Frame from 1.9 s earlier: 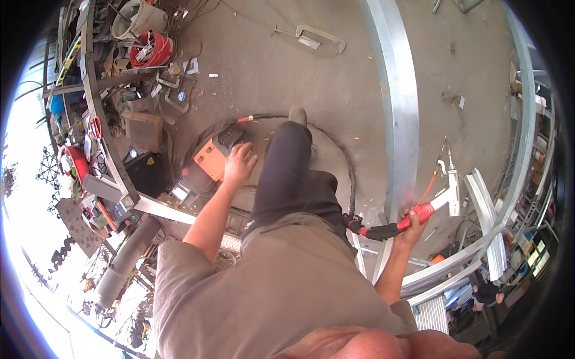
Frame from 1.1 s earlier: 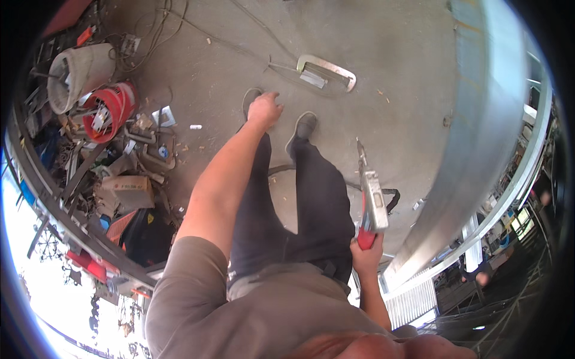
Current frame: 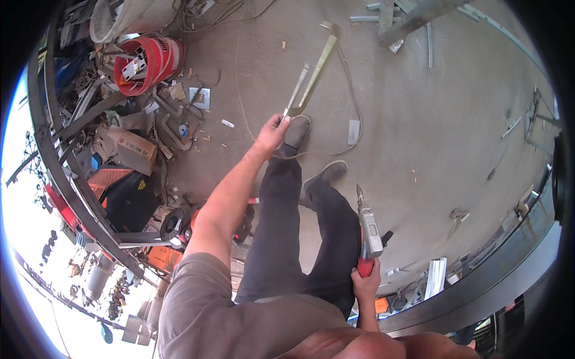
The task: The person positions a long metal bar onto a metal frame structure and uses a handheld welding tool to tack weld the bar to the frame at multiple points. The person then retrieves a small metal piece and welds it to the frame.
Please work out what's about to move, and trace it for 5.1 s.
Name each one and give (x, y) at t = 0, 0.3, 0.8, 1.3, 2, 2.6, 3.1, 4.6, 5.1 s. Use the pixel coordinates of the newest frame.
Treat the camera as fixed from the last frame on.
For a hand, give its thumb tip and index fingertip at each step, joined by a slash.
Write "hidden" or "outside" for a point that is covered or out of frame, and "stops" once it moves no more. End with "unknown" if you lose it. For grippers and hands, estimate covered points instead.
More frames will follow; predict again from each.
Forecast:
silver welding gun with red handle: (368, 232) (370, 228) (369, 225) (371, 224) (366, 228) (441, 348) hidden hidden hidden
large metal C-clamp: (312, 70) (246, 20) (226, 57) (240, 78) (223, 78) stops
thin gray cable: (314, 153) (336, 55) (286, 56) (289, 69) (283, 85) (290, 117) stops
left hand: (290, 118)/(289, 120) (270, 43)/(272, 48) (248, 72)/(250, 72) (257, 114)/(256, 106) (249, 159)/(239, 151) outside/(356, 335) outside unknown
right hand: (355, 269)/(372, 256) (355, 268)/(375, 253) (355, 266)/(373, 250) (357, 266)/(376, 249) (353, 270)/(373, 252) outside unknown

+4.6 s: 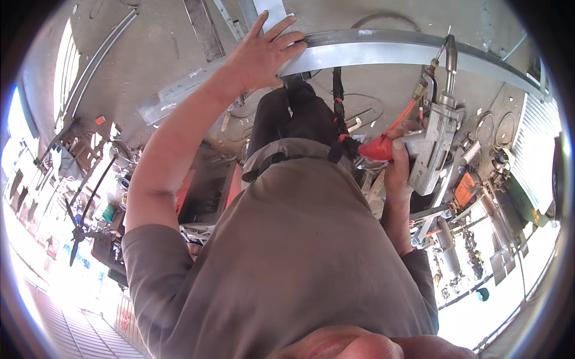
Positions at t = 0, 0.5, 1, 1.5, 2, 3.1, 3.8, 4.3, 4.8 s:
silver welding gun with red handle: (436, 139) (431, 141) (392, 147) (378, 140) (370, 133) (359, 141) (388, 168) (426, 147) (404, 67)
left hand: (275, 82)/(303, 45) (271, 80)/(298, 46) (269, 81)/(297, 43) (264, 70)/(287, 37) (265, 78)/(292, 40) (258, 67)/(291, 37) (260, 50)/(296, 31) (276, 36)/(294, 2) (274, 22)/(284, 11)
right hand: (396, 142)/(419, 120) (395, 138)/(408, 122) (359, 151)/(379, 134) (347, 145)/(378, 127) (339, 140)/(382, 125) (329, 157)/(374, 131) (358, 167)/(367, 143) (397, 162)/(397, 138) (394, 68)/(378, 97)

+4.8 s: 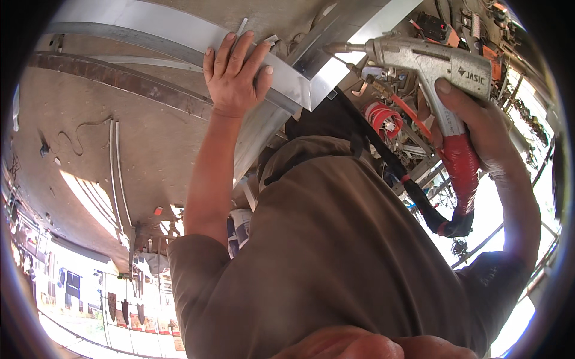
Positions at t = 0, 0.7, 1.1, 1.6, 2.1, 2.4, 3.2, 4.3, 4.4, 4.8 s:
silver welding gun with red handle: (436, 70) (430, 86) (442, 104) (445, 114) (454, 128) (453, 134) (459, 136) (438, 140) (447, 144) (461, 146)
left hand: (269, 64)/(267, 45) (266, 65)/(265, 47) (319, 112)/(309, 69) (305, 104)/(302, 68) (310, 102)/(320, 57) (309, 99)/(318, 56) (313, 93)/(322, 47) (321, 91)/(333, 48) (329, 79)/(329, 39) (383, 30)/outside
right hand: (434, 86)/(424, 106) (433, 97)/(420, 113) (448, 118)/(430, 124) (449, 128)/(431, 135) (456, 141)/(438, 154) (456, 144)/(436, 157) (461, 148)/(443, 156) (434, 158)/(419, 151) (445, 158)/(429, 151) (460, 163)/(444, 156)

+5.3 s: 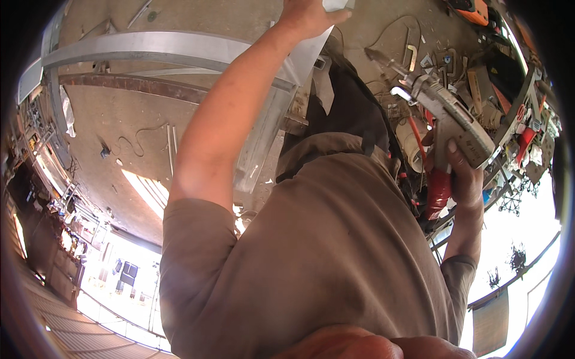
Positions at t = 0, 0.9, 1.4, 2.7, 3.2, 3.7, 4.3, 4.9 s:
silver welding gun with red handle: (447, 115) (417, 133) (435, 99) (444, 91) (448, 100) (438, 104) (391, 42) (312, 1)
left hand: (347, 11)/outside (302, 28)/(292, 8) (244, 72)/(231, 31) (302, 71)/(275, 47) (301, 73)/(276, 41) (261, 72)/(251, 30) (240, 63)/(225, 36) (238, 63)/(230, 41)
right hand: (450, 140)/(434, 131) (409, 157)/(401, 148) (428, 133)/(419, 130) (441, 125)/(426, 114) (449, 125)/(430, 120) (438, 134)/(422, 129) (385, 64)/(401, 91) (297, 14)/(329, 28)

